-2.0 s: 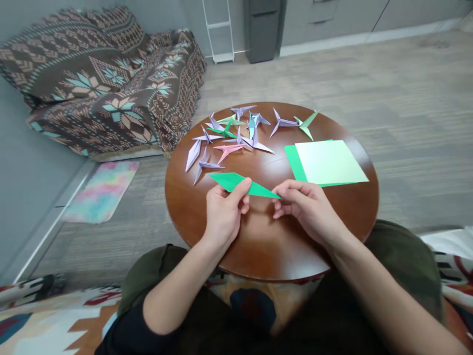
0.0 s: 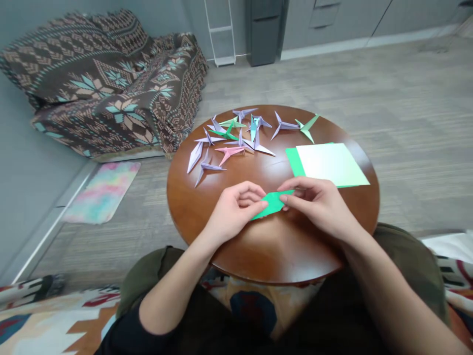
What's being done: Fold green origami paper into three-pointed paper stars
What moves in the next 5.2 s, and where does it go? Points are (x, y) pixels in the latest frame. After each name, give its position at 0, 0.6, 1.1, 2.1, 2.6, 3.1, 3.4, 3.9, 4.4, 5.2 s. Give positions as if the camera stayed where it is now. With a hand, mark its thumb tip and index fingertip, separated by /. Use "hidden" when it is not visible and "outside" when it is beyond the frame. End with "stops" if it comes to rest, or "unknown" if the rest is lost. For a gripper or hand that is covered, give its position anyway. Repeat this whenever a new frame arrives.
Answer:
green diamond-folded origami paper: (271, 204) (272, 210) (263, 218) (252, 186) (249, 185) (250, 182) (250, 185) (249, 183) (251, 184) (245, 189)
left hand: (274, 208)/(266, 200) (274, 209)/(271, 207) (279, 205)/(272, 208) (257, 179)/(263, 187) (255, 172)/(259, 183) (252, 183)/(251, 181) (250, 184)/(254, 183) (250, 184)/(252, 187) stops
right hand: (278, 197)/(279, 195) (272, 208)/(275, 206) (271, 209)/(270, 216) (251, 165)/(258, 170) (249, 160)/(254, 170) (249, 173)/(248, 173) (251, 173)/(250, 178) (249, 177)/(250, 180) (251, 178)/(249, 182) (253, 180)/(253, 187)

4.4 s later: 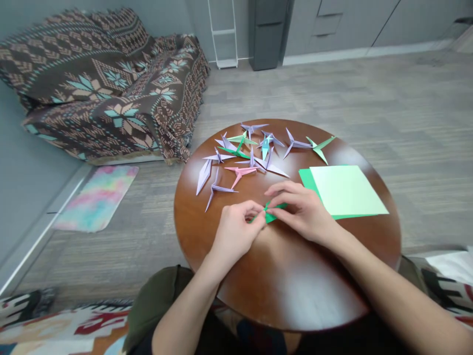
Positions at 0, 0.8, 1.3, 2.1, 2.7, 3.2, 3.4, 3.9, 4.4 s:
green diamond-folded origami paper: (270, 214) (267, 223) (274, 221) (258, 205) (259, 208) (256, 212) (253, 209) (265, 213) (265, 214)
left hand: (267, 215)/(271, 217) (274, 220)/(271, 220) (278, 226)/(274, 222) (270, 206)/(260, 201) (273, 211)/(262, 203) (271, 208)/(262, 208) (264, 201)/(254, 203) (261, 208)/(261, 201) (266, 213)/(260, 213)
right hand: (270, 207)/(269, 212) (275, 214)/(276, 221) (272, 216)/(273, 219) (270, 203)/(269, 213) (267, 215)/(273, 213) (262, 220)/(270, 213) (262, 224)/(268, 211) (275, 202)/(278, 204) (273, 208)/(273, 209)

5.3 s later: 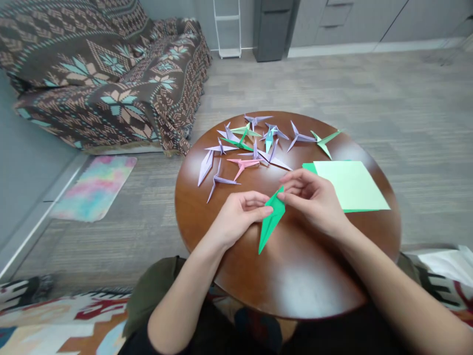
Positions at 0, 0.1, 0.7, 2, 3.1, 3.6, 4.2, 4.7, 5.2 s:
green diamond-folded origami paper: (271, 217) (272, 216) (273, 216) (273, 218) (268, 211) (264, 204) (263, 200) (260, 202) (256, 199)
left hand: (282, 213)/(275, 206) (284, 214)/(275, 206) (288, 214)/(279, 212) (288, 209)/(279, 212) (281, 204)/(275, 207) (260, 203)/(259, 206) (275, 195)/(267, 196) (274, 198)/(267, 202) (267, 191)/(263, 197)
right hand: (275, 198)/(282, 184) (275, 196)/(283, 186) (277, 190)/(280, 193) (277, 184)/(285, 208) (273, 190)/(281, 199) (270, 201)/(274, 205) (271, 195)/(273, 203) (267, 202)/(271, 208) (265, 206)/(269, 209)

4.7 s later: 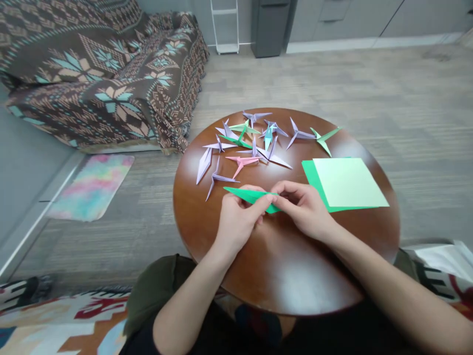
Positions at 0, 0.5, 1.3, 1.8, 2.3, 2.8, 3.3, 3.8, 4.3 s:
green diamond-folded origami paper: (259, 199) (255, 197) (254, 195) (254, 195) (254, 196) (254, 196) (260, 200) (250, 194) (250, 196)
left hand: (273, 195)/(266, 199) (266, 188)/(262, 195) (271, 190)/(263, 204) (269, 189)/(264, 197) (268, 191)/(262, 197) (265, 186)/(261, 194) (270, 195)/(266, 201) (260, 186)/(253, 192) (263, 190)/(253, 207)

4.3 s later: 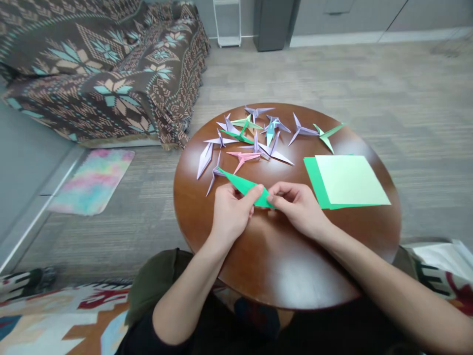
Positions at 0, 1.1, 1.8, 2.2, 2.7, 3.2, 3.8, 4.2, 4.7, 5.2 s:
green diamond-folded origami paper: (251, 190) (256, 191) (266, 209) (265, 209) (266, 181) (264, 181) (264, 183) (264, 184) (260, 180) (261, 183)
left hand: (264, 185)/(254, 202) (261, 180)/(255, 189) (265, 209)/(268, 212) (261, 208)/(263, 211) (275, 196)/(272, 182) (272, 191)/(270, 187) (272, 190)/(268, 191) (276, 192)/(268, 196) (271, 187)/(262, 190) (274, 187)/(261, 191)
right hand: (267, 202)/(268, 205) (267, 195)/(272, 201) (270, 209)/(272, 216) (271, 210)/(267, 214) (277, 182)/(283, 183) (272, 193)/(278, 191) (274, 192)/(282, 197) (273, 193)/(285, 200) (273, 190)/(279, 193) (272, 193)/(284, 202)

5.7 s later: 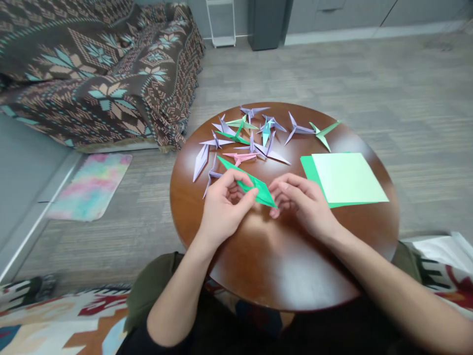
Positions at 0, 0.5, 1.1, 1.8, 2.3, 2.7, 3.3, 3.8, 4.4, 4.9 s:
left hand: (262, 191)/(251, 190) (262, 190)/(261, 189) (263, 189)/(255, 190) (268, 189)/(257, 192) (264, 190)/(266, 189) (268, 187)/(261, 187) (268, 187)/(259, 191) (269, 189)/(261, 191) (267, 187)/(256, 191) (265, 186)/(253, 189)
right hand: (275, 183)/(273, 193) (261, 199)/(268, 203) (266, 197)/(271, 198) (264, 198)/(274, 193) (267, 195)/(268, 207) (269, 195)/(270, 196) (267, 194)/(277, 197) (267, 194)/(277, 196) (267, 193)/(282, 193) (272, 189)/(274, 194)

